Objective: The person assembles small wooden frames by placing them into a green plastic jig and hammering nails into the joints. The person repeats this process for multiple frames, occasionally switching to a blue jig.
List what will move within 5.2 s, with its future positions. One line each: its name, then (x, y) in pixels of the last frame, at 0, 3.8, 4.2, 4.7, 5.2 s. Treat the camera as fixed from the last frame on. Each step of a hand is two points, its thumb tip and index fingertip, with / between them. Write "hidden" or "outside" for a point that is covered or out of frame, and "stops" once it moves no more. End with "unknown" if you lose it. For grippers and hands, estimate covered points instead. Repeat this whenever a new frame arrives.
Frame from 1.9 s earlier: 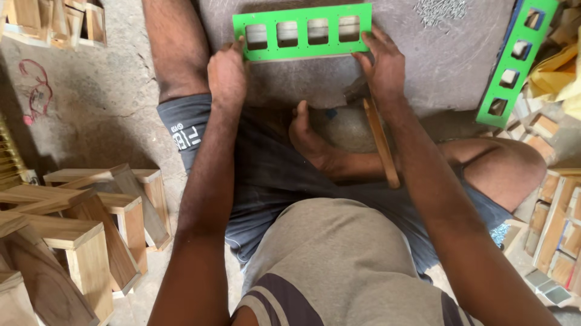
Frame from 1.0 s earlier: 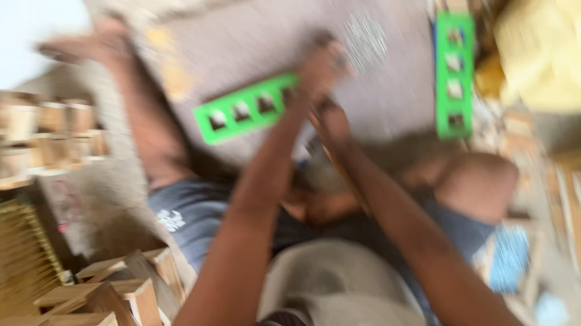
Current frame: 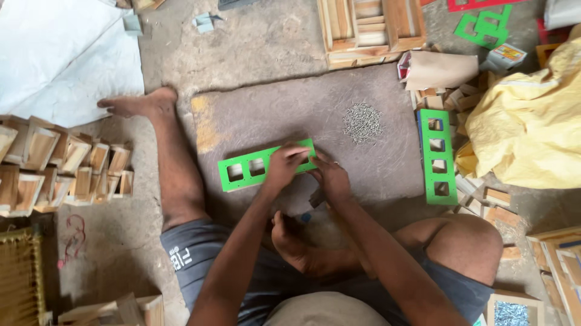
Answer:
green four-hole plate with wooden frame: (268, 165) (274, 167) (284, 164) (292, 160) (292, 160)
hammer with wooden handle: (332, 218) (380, 212) (366, 208) stops
left hand: (306, 153)/(309, 148) (299, 184)/(294, 164) (260, 194)/(252, 158) (321, 156)/(322, 135) (374, 141)/(369, 140)
right hand: (307, 172)/(310, 157) (374, 227)/(382, 228) (353, 216)/(360, 221) (350, 220)/(367, 203) (344, 216)/(361, 197)

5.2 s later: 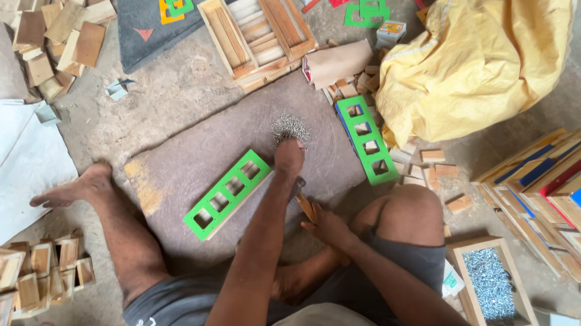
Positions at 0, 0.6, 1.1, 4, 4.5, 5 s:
green four-hole plate with wooden frame: (227, 195) (227, 195) (227, 195) (213, 196) (215, 209) (210, 211)
hammer with wooden handle: (310, 213) (310, 213) (316, 218) (298, 257) (298, 257) (298, 212)
left hand: (304, 145)/(300, 145) (307, 146)/(304, 142) (183, 235)/(186, 237) (162, 194)/(149, 192) (194, 211)/(181, 201) (280, 137)/(275, 139)
right hand: (303, 225)/(315, 200) (302, 225)/(314, 201) (310, 222)/(314, 208) (261, 209)/(263, 201) (283, 227)/(290, 210) (300, 227)/(308, 225)

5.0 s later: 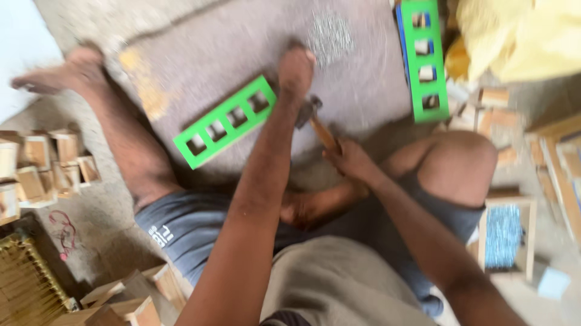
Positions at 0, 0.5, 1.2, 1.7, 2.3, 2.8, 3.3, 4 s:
green four-hole plate with wooden frame: (226, 122) (226, 122) (226, 128) (234, 118) (245, 104) stops
hammer with wooden handle: (327, 139) (323, 148) (306, 138) (357, 169) (344, 156) (331, 138) (331, 138) (332, 142)
left hand: (317, 42)/(311, 44) (260, 105)/(260, 102) (271, 115)/(264, 112) unknown
right hand: (323, 154)/(331, 152) (321, 151)/(320, 149) (313, 152)/(319, 144) (322, 167)/(323, 149) (346, 170)/(354, 174) (331, 155)/(342, 160) (330, 151)/(340, 155) (331, 152)/(339, 152)

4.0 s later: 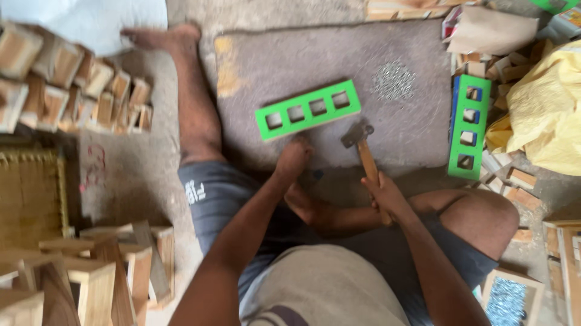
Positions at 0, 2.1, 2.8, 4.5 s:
hammer with wooden handle: (369, 168) (301, 150) (351, 197) (347, 200)
right hand: (363, 179)/(368, 183) (308, 166)/(314, 162) (343, 206)/(350, 207) unknown

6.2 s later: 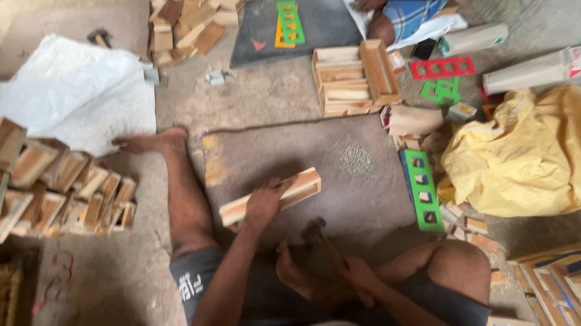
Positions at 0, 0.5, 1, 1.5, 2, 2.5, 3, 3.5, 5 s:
hammer with wooden handle: (336, 257) (375, 217) (269, 230) (333, 242) (377, 193) (322, 185) (358, 258) (365, 265) (365, 265)
long open wooden frame: (271, 197) (272, 202) (276, 201) (284, 191) (278, 186) (279, 193) (286, 205) (286, 205) (279, 218)
green four-hole plate: (423, 189) (423, 189) (423, 189) (423, 189) (423, 189) (423, 189) (423, 189) (424, 188) (281, 205)
left hand: (279, 201)/(290, 177) (283, 195)/(286, 180) (292, 192)/(291, 177) (273, 174)/(269, 174) (270, 182)/(255, 171) (274, 198)/(259, 182) (288, 198)/(285, 184) (302, 221)/(288, 185) (255, 226)/(256, 193)
right hand: (333, 268)/(339, 251) (362, 230)/(370, 220) (291, 239)/(290, 231) (341, 272)/(344, 271) (373, 224)/(381, 207) (351, 217)/(352, 186) (352, 278)/(363, 258) (408, 192)/(435, 177) (307, 217)/(294, 186)

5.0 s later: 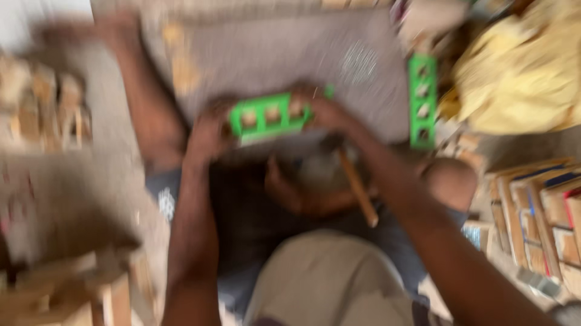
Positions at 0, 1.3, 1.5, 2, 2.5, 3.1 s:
long open wooden frame: (268, 131) (264, 117) (263, 116) (257, 117) (254, 119) (256, 114)
left hand: (239, 139)/(238, 101) (210, 130)/(210, 130) (217, 135)/(212, 120) (214, 137)/(207, 119) (334, 83)/(338, 70) (301, 99)/(302, 92)
right hand: (297, 131)/(284, 94) (308, 118)/(308, 103) (305, 121)/(307, 104) (297, 123)/(304, 109) stops

